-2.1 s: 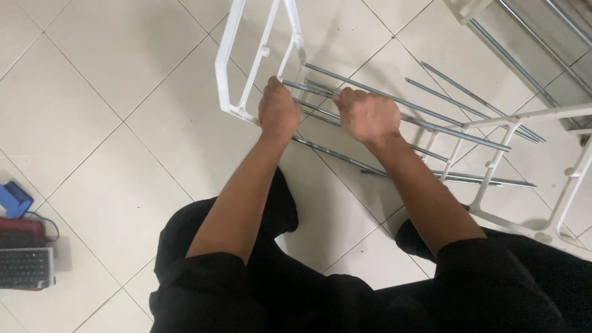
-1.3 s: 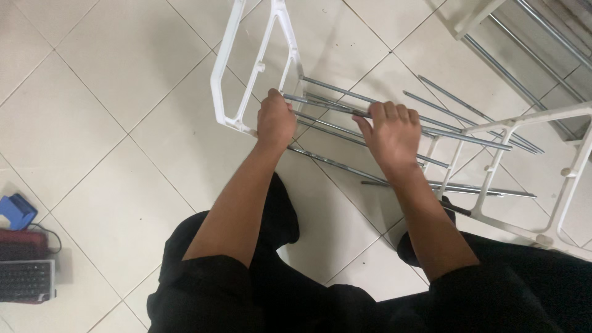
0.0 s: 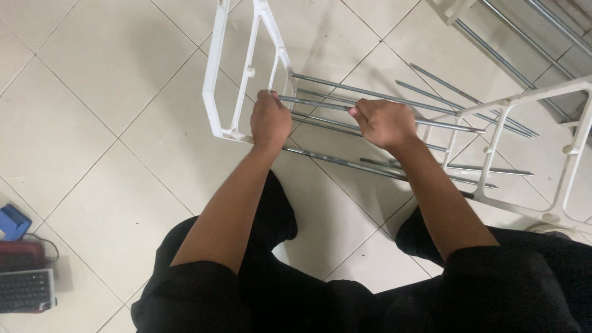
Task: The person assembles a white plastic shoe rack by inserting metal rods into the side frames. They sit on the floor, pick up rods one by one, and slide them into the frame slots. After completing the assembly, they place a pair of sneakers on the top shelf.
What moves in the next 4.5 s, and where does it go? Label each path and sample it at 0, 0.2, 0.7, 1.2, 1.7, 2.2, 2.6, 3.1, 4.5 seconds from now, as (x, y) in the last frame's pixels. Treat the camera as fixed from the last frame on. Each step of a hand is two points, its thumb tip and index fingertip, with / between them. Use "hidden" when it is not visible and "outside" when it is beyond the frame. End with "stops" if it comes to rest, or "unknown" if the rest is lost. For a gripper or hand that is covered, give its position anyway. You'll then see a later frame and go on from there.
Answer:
white plastic shoe rack with metal rods: (375, 134) (371, 137) (367, 130) (359, 128) (365, 128) (352, 114) (333, 118) stops
metal rod: (381, 114) (376, 119) (361, 117) (372, 113) (373, 112) (355, 102) (335, 95) (332, 108) (334, 109)
left hand: (275, 94)/(274, 97) (276, 93)/(273, 100) (283, 92)/(269, 97) (270, 84)/(266, 97) (288, 84)/(266, 91) (353, 121)/(354, 95) (337, 102)/(336, 95) (347, 113)/(336, 107) (349, 111)/(339, 109)
right hand: (353, 110)/(363, 117) (350, 109)/(360, 129) (367, 115)/(380, 107) (385, 123)/(402, 117) (382, 115)/(399, 127) (376, 109)/(380, 103) (434, 114)/(458, 101) (442, 89)/(445, 88) (435, 91)/(444, 86)

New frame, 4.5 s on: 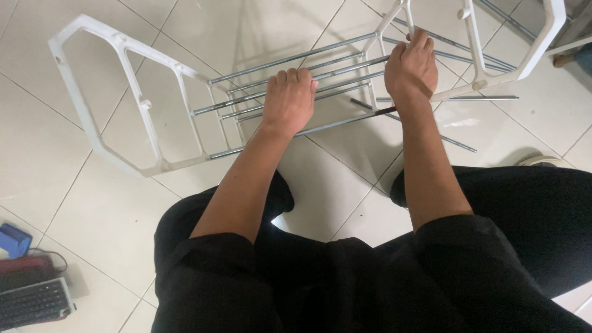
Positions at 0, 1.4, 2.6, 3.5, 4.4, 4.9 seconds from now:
white plastic shoe rack with metal rods: (301, 93) (294, 92) (294, 84) (294, 80) (291, 68) (290, 64)
metal rod: (298, 84) (292, 88) (290, 73) (285, 65) (279, 53) (280, 51)
left hand: (314, 84)/(303, 83) (262, 80)/(218, 66) (238, 86)/(188, 102) (235, 73)/(177, 87) (227, 63)/(182, 83) (223, 61)/(175, 71)
right hand: (403, 45)/(413, 38) (395, 46)/(410, 38) (377, 46)/(406, 59) (369, 46)/(415, 40) (350, 38)/(385, 39) (350, 37)/(382, 32)

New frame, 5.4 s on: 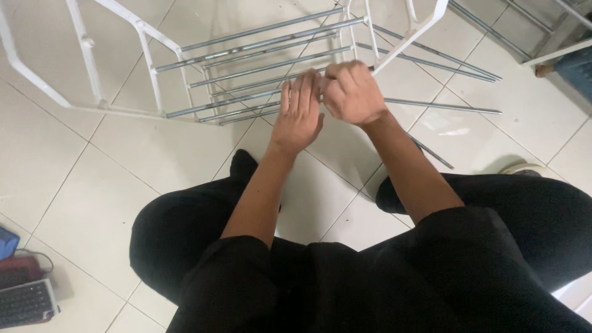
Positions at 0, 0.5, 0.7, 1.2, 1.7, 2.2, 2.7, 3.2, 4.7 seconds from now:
white plastic shoe rack with metal rods: (264, 63) (260, 49) (256, 51) (256, 51) (256, 51) (276, 63) (288, 77) (305, 80) (315, 117)
metal rod: (261, 43) (254, 23) (251, 29) (251, 29) (251, 29) (269, 52) (279, 71) (300, 71) (318, 116)
metal rod: (402, 130) (402, 130) (410, 126) (401, 126) (409, 111) (456, 85) (470, 95) (460, 129) (313, 99)
left hand: (321, 115)/(316, 75) (329, 104)/(341, 76) (336, 129)/(344, 111) (330, 129)/(334, 109) (302, 134)/(298, 124) (260, 103)/(242, 88) (232, 98)/(208, 88) (237, 108)/(195, 80) (211, 71)/(189, 60)
right hand: (326, 86)/(325, 81) (387, 125)/(397, 110) (389, 125)/(400, 112) (387, 126)/(382, 117) (352, 117)/(348, 109) (415, 84)/(419, 36) (426, 93)/(424, 72) (406, 107)/(416, 90) (251, 80)/(271, 78)

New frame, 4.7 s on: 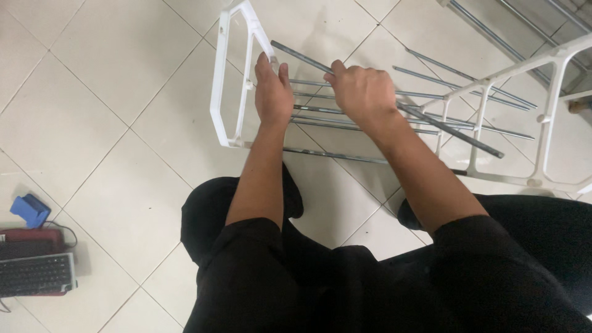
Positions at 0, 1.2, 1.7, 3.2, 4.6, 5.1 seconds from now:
white plastic shoe rack with metal rods: (365, 120) (361, 134) (362, 135) (360, 130) (364, 124) (367, 121)
metal rod: (381, 117) (382, 128) (383, 128) (378, 123) (379, 112) (381, 111)
metal rod: (387, 99) (387, 90) (391, 84) (381, 72) (382, 53) (384, 58)
left hand: (283, 64)/(263, 51) (276, 68)/(269, 62) (280, 71)/(269, 65) (271, 65)/(264, 63) (274, 57)/(263, 60) (271, 59)/(267, 60)
right hand: (327, 75)/(344, 76) (328, 80)/(345, 82) (324, 75)/(338, 75) (363, 68)/(382, 85) (345, 67)/(356, 55) (360, 63)/(382, 65)

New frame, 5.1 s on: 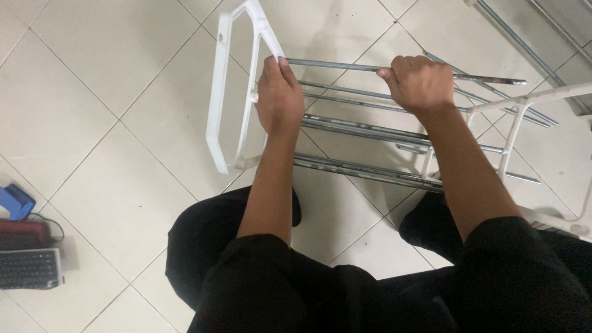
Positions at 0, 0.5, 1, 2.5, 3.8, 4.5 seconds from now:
metal rod: (400, 132) (394, 133) (385, 127) (368, 128) stops
metal rod: (405, 71) (402, 72) (390, 74) (374, 80) stops
left hand: (283, 64)/(278, 64) (291, 60)/(279, 57) (296, 70)/(289, 62) (488, 77)/(465, 83) (495, 79)/(461, 89) (495, 80)/(462, 87)
right hand: (378, 74)/(401, 78) (397, 65)/(406, 68) (491, 103)/(505, 103) (508, 80)/(502, 71) stops

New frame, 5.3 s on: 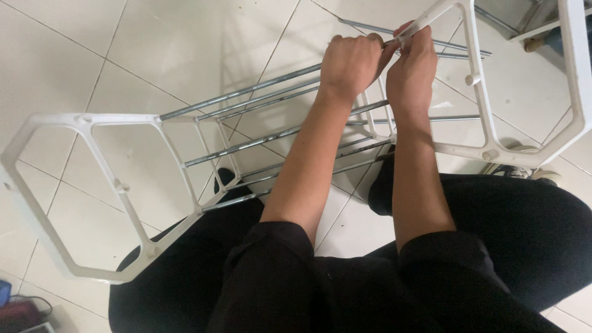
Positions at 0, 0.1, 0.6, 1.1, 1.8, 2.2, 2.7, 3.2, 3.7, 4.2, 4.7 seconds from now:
white plastic shoe rack with metal rods: (291, 139) (291, 139) (292, 136) (291, 131) (286, 139) (285, 138) (287, 137) (288, 140) (268, 95) (257, 89) (221, 73)
metal rod: (287, 133) (286, 134) (288, 133) (293, 129) (288, 137) (288, 135) (289, 134) (290, 138) (268, 89) (262, 84) (224, 56)
metal rod: (278, 80) (276, 81) (278, 79) (281, 77) (277, 87) (271, 86) (274, 83) (275, 88) (246, 36) (243, 34) (186, 12)
left hand: (397, 44)/(368, 61) (397, 43)/(368, 61) (385, 51)/(371, 45) (214, 131)/(184, 135) (202, 107)/(163, 125) (198, 106)/(160, 126) (200, 104)/(157, 122) (199, 104)/(148, 119) (167, 82)/(102, 95) (286, 134)/(238, 89) (273, 113)/(250, 86)
right hand: (410, 49)/(401, 34) (410, 50)/(401, 35) (401, 41)/(403, 33) (363, 45)/(402, 47) (352, 55)/(395, 63) (354, 55)/(387, 61) (354, 63)/(397, 49) (354, 69)/(396, 57) (329, 16)/outside (335, 79)/(339, 67) (358, 86)/(363, 80)

